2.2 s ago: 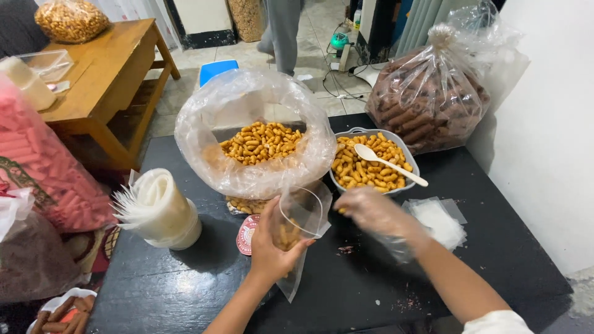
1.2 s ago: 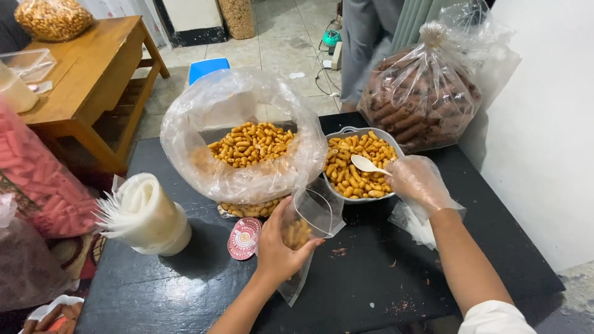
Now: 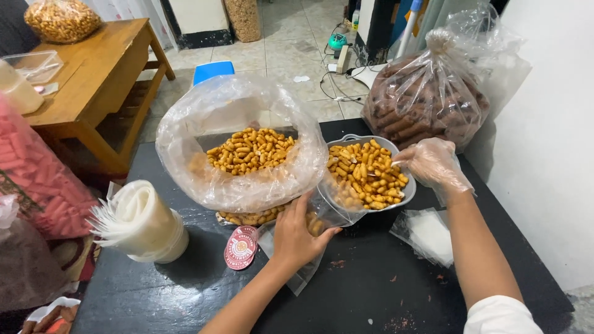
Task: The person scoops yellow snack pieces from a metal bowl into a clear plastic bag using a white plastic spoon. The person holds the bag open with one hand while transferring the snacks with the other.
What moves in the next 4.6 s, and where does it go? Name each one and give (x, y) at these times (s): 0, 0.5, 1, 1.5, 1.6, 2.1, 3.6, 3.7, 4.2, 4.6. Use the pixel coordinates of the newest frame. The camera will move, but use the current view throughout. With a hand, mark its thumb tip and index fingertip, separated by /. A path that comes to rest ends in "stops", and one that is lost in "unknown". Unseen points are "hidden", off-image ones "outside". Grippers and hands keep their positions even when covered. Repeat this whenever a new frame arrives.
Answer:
white plastic spoon: (394, 164) (382, 158) (403, 158) (381, 177) (384, 174) (390, 164) (384, 226) (385, 223) (403, 157) (387, 193)
small clear plastic bag: (314, 225) (319, 221) (316, 223) (316, 223) (316, 223) (319, 219) (344, 214) (344, 214) (331, 212) (319, 215)
left hand: (339, 231)/(311, 191) (341, 228)/(310, 188) (338, 227)/(309, 194) (337, 235)/(308, 194) (338, 235)/(307, 195) (341, 232)/(310, 193) (352, 253)/(315, 199) (356, 263)/(318, 199) (334, 250)/(306, 199) (318, 248)/(295, 200)
right hand: (403, 162)/(400, 162) (402, 153)/(395, 158) (424, 160)/(422, 154) (391, 173)/(383, 179) (393, 172)/(386, 175) (409, 160)/(401, 159) (376, 203)/(374, 216) (378, 205)/(370, 214) (433, 165)/(417, 163) (441, 182)/(410, 175)

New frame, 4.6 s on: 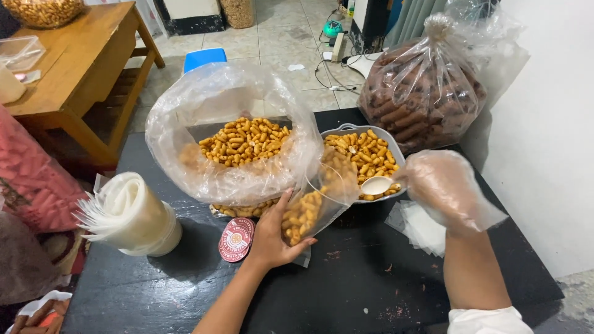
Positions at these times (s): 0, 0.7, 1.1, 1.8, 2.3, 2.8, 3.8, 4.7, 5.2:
white plastic spoon: (382, 184) (394, 167) (376, 167) (363, 160) (365, 125) (373, 148) (382, 155) (383, 132) (376, 154)
small clear plastic bag: (314, 206) (318, 210) (312, 218) (312, 215) stops
left hand: (313, 240)/(289, 191) (311, 242)/(300, 195) (306, 248)/(296, 202) (310, 244)/(294, 199) stops
right hand: (437, 172)/(406, 166) (415, 155)/(416, 172) (383, 164)/(376, 168) (381, 159)/(377, 154) (399, 139)/(382, 124) (398, 150)/(389, 149) (400, 150)/(398, 151) (414, 139)/(396, 133) (393, 150)/(377, 153)

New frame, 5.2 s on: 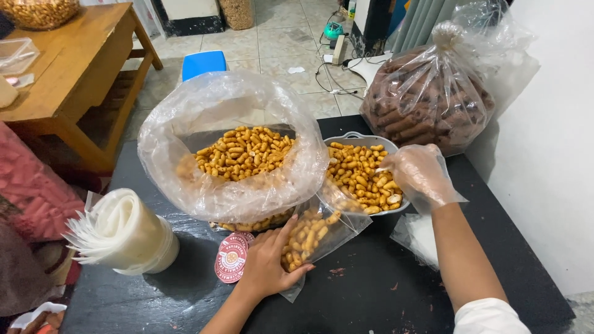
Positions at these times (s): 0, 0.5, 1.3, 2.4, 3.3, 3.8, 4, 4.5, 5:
white plastic spoon: (382, 169) (385, 168) (388, 168) (348, 162) (377, 154) (403, 150) (396, 154) (400, 149) (362, 177)
left hand: (312, 266)/(294, 218) (312, 265)/(293, 217) (311, 264)/(292, 216) (301, 273)/(294, 225) (302, 264)/(288, 218) (302, 264)/(289, 218) (303, 264)/(290, 218) (308, 263)/(292, 218) (312, 263)/(293, 217)
right hand: (400, 165)/(383, 168) (406, 165)/(401, 164) (421, 172)/(405, 170) (365, 168)/(369, 162) (386, 141)/(384, 144) (420, 123)/(416, 128) (409, 128)/(407, 136) (428, 122)/(425, 127) (388, 146)/(381, 154)

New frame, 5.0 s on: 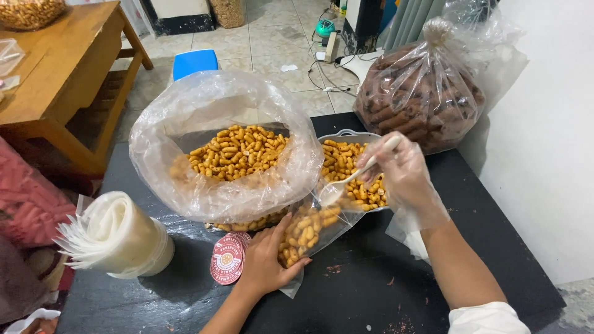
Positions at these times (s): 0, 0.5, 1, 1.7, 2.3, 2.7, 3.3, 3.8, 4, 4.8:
white plastic spoon: (356, 173) (384, 154) (381, 152) (367, 162) (382, 136) (385, 142) (378, 149) (395, 142) (392, 145) (394, 149)
right hand: (381, 142)/(375, 150) (396, 124)/(391, 132) (396, 128)/(393, 134) (393, 130)/(387, 132) (401, 124)/(401, 125) (406, 119)/(403, 125) (384, 129)/(383, 138) (417, 118)/(414, 120) (417, 116)/(411, 118) (401, 126)/(398, 129)

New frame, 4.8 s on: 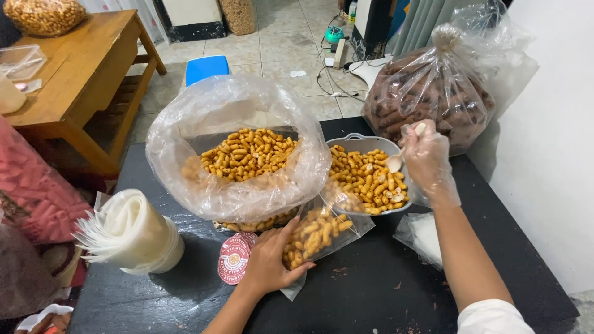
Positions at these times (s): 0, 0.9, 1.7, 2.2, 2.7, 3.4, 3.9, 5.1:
white plastic spoon: (402, 153) (410, 146) (411, 152) (394, 155) (398, 153) (368, 169) (396, 139) (390, 153)
right hand: (408, 130)/(406, 133) (435, 121)/(434, 126) (429, 126)/(428, 128) (399, 134)/(401, 141) (414, 134)/(408, 138) (395, 137)/(389, 141) (410, 126)/(409, 130) (415, 124)/(409, 127)

